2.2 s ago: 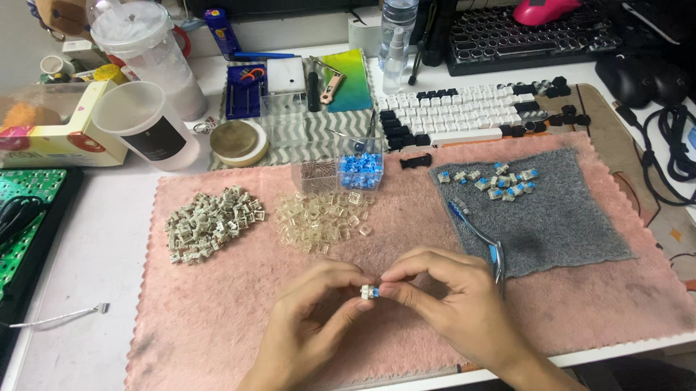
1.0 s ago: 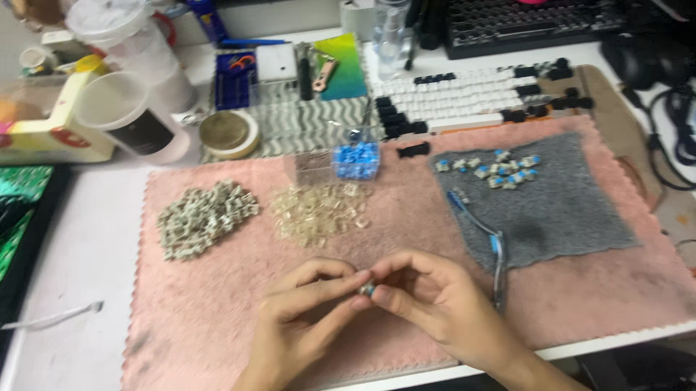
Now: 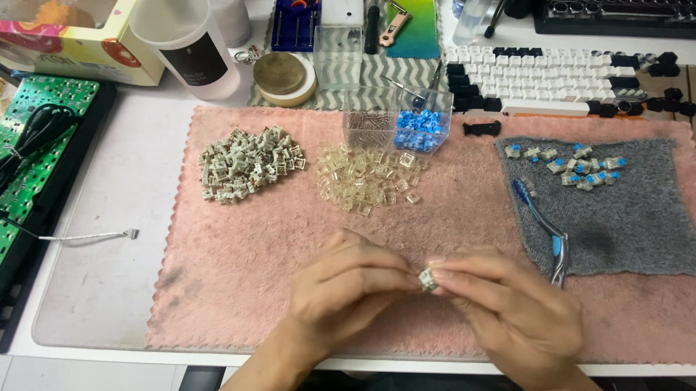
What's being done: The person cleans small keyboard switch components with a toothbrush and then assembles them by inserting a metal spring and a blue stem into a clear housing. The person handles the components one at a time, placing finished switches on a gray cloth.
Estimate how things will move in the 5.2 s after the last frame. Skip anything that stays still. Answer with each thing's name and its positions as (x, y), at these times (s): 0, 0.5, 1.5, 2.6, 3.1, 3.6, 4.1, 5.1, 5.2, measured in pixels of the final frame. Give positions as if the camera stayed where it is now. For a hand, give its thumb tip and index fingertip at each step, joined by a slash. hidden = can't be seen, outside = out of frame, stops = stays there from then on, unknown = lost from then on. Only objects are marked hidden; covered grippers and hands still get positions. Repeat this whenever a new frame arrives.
assembled switch with blue stem: (427, 280) (428, 278) (561, 168) hidden hidden hidden (556, 178) stops
blue and silver toothbrush: (559, 243) (559, 243) (559, 243) (559, 243) (559, 243) (559, 243) (559, 243) (559, 243) (553, 257)
beige switch bottom housing: hidden hidden hidden hidden hidden hidden (230, 202) (312, 263) (312, 263)
left hand: (411, 289)/(416, 280) (397, 286)/(416, 283) (361, 234)/(343, 280) (235, 214)/(224, 194) (248, 205)/(229, 189) (245, 197)/(242, 193) (244, 208)/(242, 198) (447, 261)/(453, 232) (446, 253)/(447, 246)
right hand: (437, 291)/(436, 278) (439, 292)/(444, 283) (589, 176)/(582, 169) (385, 220)/(393, 208) (426, 234)/(423, 224) (458, 263)/(450, 244) (519, 254)/(511, 246) (579, 270)/(533, 240) (566, 270)/(536, 253)

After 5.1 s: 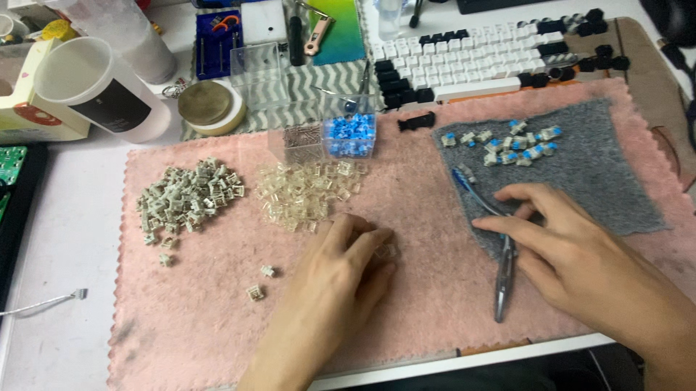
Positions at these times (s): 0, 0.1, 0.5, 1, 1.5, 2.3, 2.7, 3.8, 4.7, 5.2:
blue and silver toothbrush: (507, 239) (504, 238) (522, 227) (530, 310) (512, 305) (521, 304) (506, 311) (496, 338) (519, 289) (508, 270)
clear switch top housing: (384, 252) (380, 251) (365, 259) (396, 304) (406, 307) (389, 295) hidden hidden (369, 291) hidden
left hand: (389, 266)/(391, 235) (385, 259)/(386, 251) (364, 277)/(351, 216) (407, 318)/(378, 234) (414, 318)/(384, 242) (395, 307)/(383, 257) (410, 314)/(398, 268) (391, 328)/(398, 298) (382, 302)/(387, 275) (376, 278)/(360, 230)
right hand: (527, 247)/(480, 226) (515, 250)/(487, 238) (520, 259)/(522, 257) (449, 302)/(505, 310) (437, 303)/(481, 316) (446, 293)/(496, 310) (439, 302)/(489, 318) (428, 326)/(490, 347) (453, 262)/(507, 294) (444, 242)/(481, 267)

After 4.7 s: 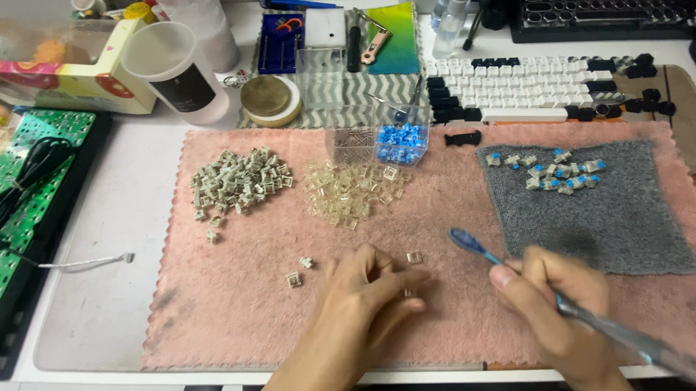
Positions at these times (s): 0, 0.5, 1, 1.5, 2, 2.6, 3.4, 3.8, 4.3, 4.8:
blue and silver toothbrush: (565, 305) (553, 288) (544, 286) (584, 338) (561, 328) (538, 336) (571, 334) (535, 355) (519, 348) (558, 313)
clear switch top housing: (414, 257) (414, 257) (410, 247) (431, 316) (426, 316) hidden hidden (410, 279) (408, 288) (406, 296)
left hand: (423, 303)/(429, 278) (421, 278)/(408, 231) (415, 255)/(418, 247) (445, 333)/(439, 230) (433, 334)/(440, 247) (424, 327)/(435, 311) (432, 333)/(433, 299) (415, 289)/(419, 269) (422, 297)/(423, 279) (389, 275)/(395, 258)
right hand: (497, 274)/(549, 310) (487, 253)/(522, 282) (476, 260)/(457, 241) (491, 328)/(461, 313) (472, 317)/(451, 308) (449, 323)/(426, 309) (485, 324)/(460, 305) (470, 317)/(454, 288) (455, 311)/(439, 284) (498, 278)/(485, 250)

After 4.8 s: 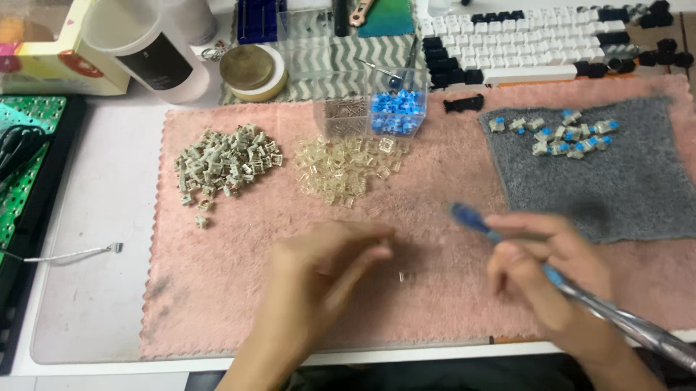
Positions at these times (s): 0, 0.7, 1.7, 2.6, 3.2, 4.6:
blue and silver toothbrush: (570, 288) (497, 227) stops
blue switch stem: hidden hidden hidden hidden (434, 221) (427, 265)
left hand: (387, 256)/(393, 237) (398, 289)/(391, 268) (341, 91)/(354, 93) (344, 64)/(338, 70) (348, 135)/(353, 135) (415, 254)/(409, 198)
right hand: (505, 254)/(490, 225) (538, 188)/(470, 173) (386, 118)/(391, 110) (387, 125)/(392, 114) (436, 234)/(440, 220) (434, 258)/(429, 244)

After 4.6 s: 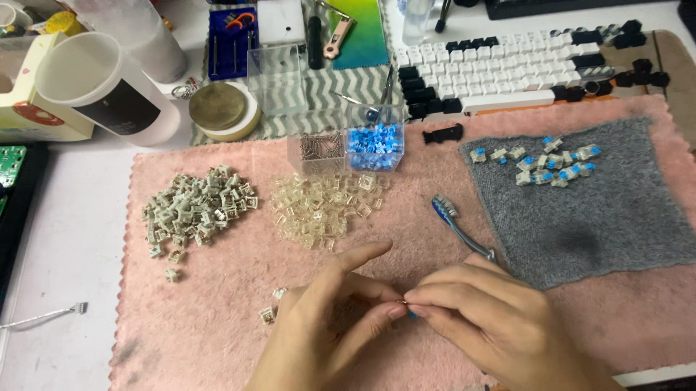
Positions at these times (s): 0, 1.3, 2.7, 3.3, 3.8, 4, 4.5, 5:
blue and silver toothbrush: (488, 256) (488, 256) (523, 358) (524, 356) (536, 353) (523, 338) (560, 316) (561, 334)
small metal spring: (400, 301) (401, 289) (405, 288) (400, 281) (394, 296) hidden hidden hidden
small metal spring: (407, 302) (413, 286) (413, 286) (413, 286) (413, 286) (413, 286) (413, 286) (420, 265)
left hand: (398, 311)/(388, 249) (396, 302)/(404, 294) (394, 296)/(391, 294) (384, 292)/(379, 293) (397, 311)/(386, 273) (394, 316)/(388, 274) (402, 301)/(394, 283) (419, 274)/(411, 269)
right hand: (418, 313)/(412, 298) (488, 282)/(464, 263) (471, 327)/(472, 295) (464, 320)/(456, 289) (467, 320)/(450, 292) (457, 320)/(438, 285) (493, 275)/(483, 248) (495, 299)/(485, 264)

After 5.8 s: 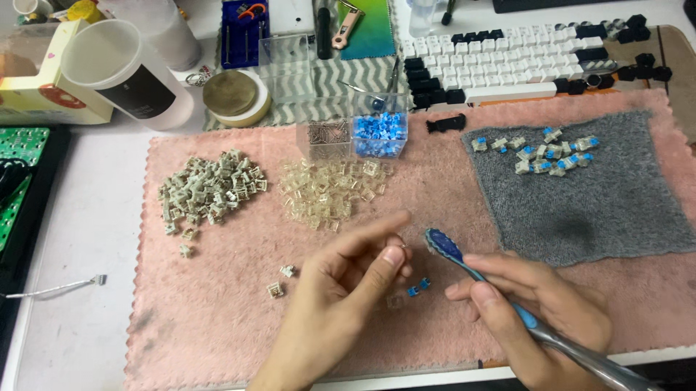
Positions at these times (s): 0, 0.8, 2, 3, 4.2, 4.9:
blue and silver toothbrush: (533, 325) (513, 331) (520, 285) (511, 380) (505, 363) (507, 343)
beige switch bottom housing: (287, 270) (287, 270) (284, 270) (421, 312) (398, 308) (391, 318)
small metal spring: (403, 242) (407, 244) (399, 261) stops
left hand: (399, 258)/(408, 219) (395, 261)/(403, 242) (285, 284)/(277, 277) (412, 339)/(402, 250) (399, 319)/(375, 231) (387, 329)/(392, 245)
right hand: (480, 285)/(467, 258) (460, 293)/(448, 263) (487, 285)/(468, 223) (449, 338)/(436, 298) (443, 333)/(430, 303) (440, 329)/(419, 309)

